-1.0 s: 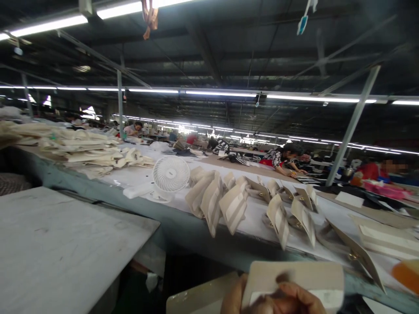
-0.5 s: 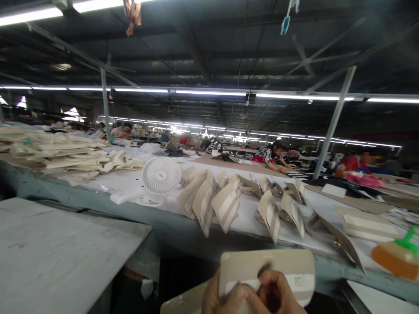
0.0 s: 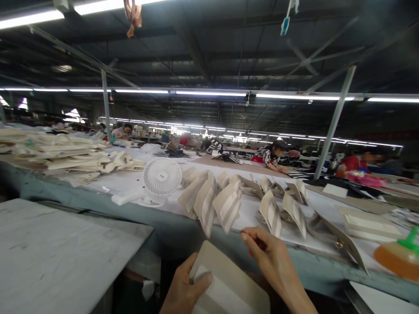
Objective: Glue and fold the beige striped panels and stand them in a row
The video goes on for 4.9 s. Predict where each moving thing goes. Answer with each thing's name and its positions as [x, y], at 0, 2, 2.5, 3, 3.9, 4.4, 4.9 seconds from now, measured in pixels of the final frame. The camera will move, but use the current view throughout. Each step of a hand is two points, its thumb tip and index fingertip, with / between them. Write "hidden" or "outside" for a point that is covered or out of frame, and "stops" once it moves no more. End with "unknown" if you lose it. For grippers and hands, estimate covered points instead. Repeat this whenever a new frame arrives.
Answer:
beige striped panel: [228, 288] [77, 254] stops
left hand: [215, 270]/[213, 266] [138, 264]/[137, 253] unknown
right hand: [243, 233]/[242, 241] [237, 223]/[237, 230] [232, 212]/[231, 213] [228, 215]/[229, 211] [231, 211]/[229, 210] [225, 216]/[226, 213] [224, 218]/[227, 214]

